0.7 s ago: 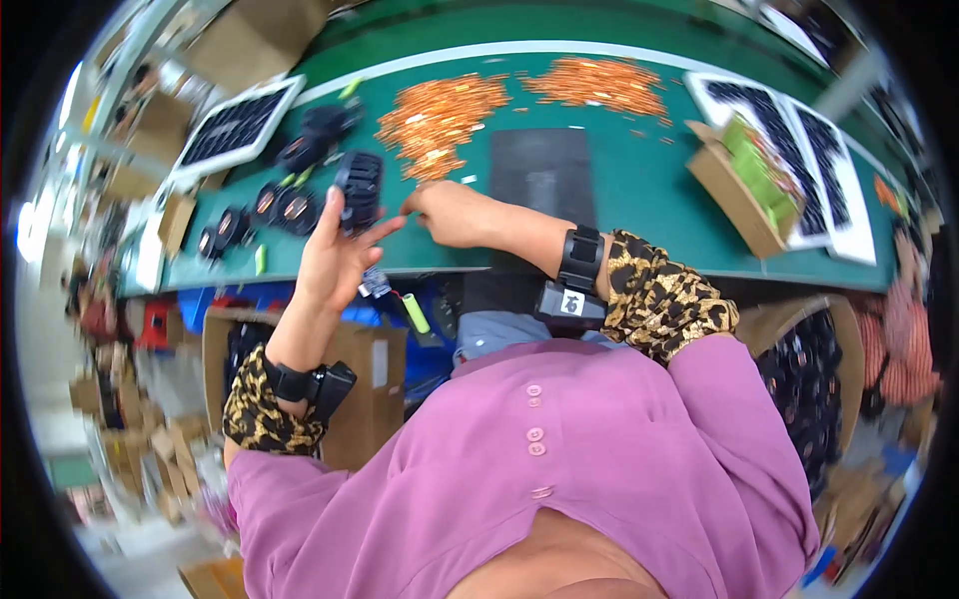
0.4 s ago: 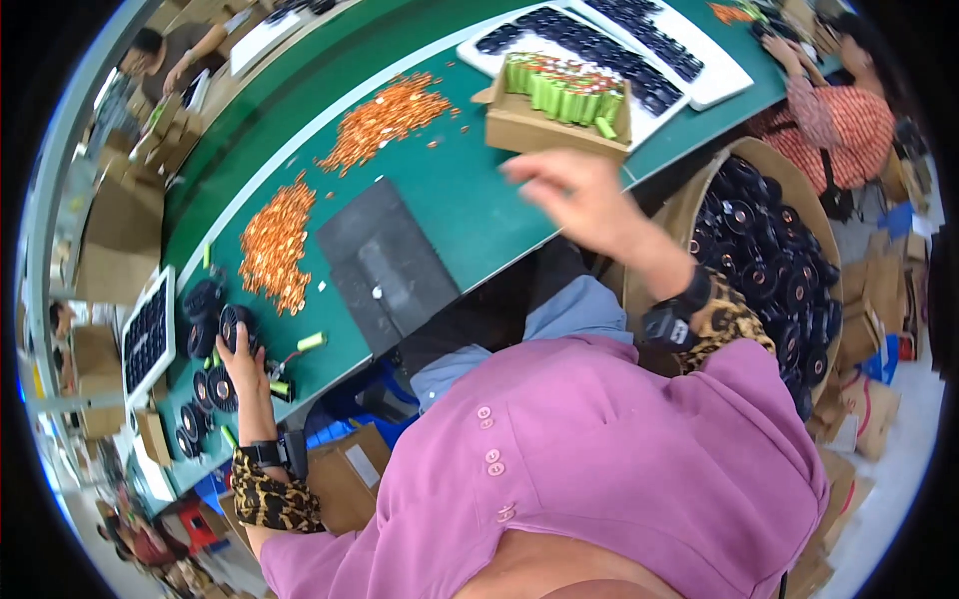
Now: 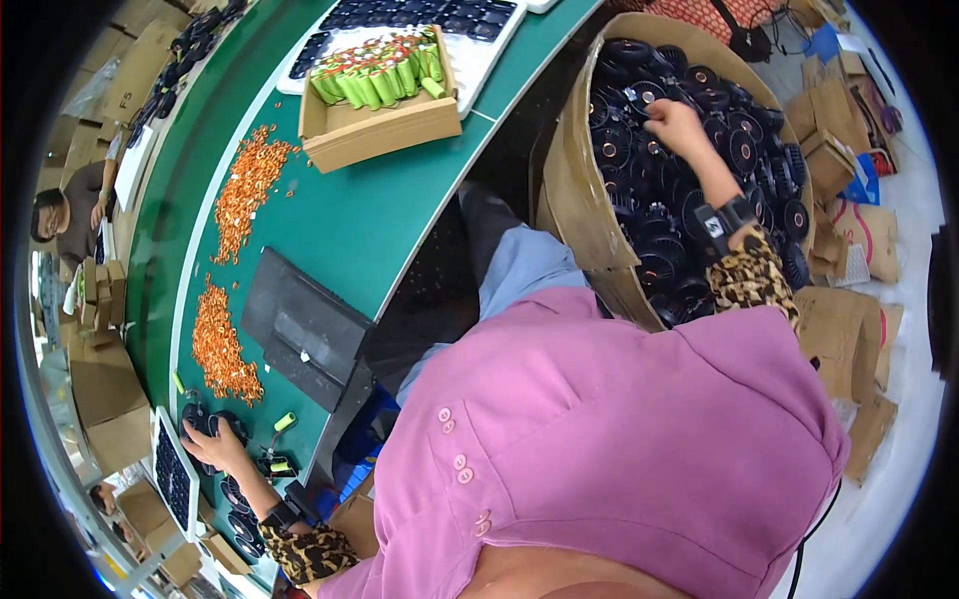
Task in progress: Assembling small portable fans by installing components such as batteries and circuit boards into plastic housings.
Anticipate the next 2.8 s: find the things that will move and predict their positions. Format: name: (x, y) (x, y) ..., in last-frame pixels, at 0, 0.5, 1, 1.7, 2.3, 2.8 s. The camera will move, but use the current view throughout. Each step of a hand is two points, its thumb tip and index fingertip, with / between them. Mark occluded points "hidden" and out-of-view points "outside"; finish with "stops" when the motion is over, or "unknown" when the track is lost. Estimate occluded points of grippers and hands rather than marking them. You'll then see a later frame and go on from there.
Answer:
black fan head with circuit board: hidden hidden (611, 83) (341, 268) (329, 272) (326, 286)
left hand: (219, 419)/(185, 420) (321, 343)/(302, 309) (344, 308)/(333, 279) (301, 234)/(285, 216) (296, 239)/(260, 214) (301, 248)/(270, 233)
right hand: (644, 122)/(646, 109) (581, 103)/(606, 114) (606, 100)/(628, 71) (392, 288)/(352, 298) (326, 83)/(330, 71) (290, 143)/(281, 144)

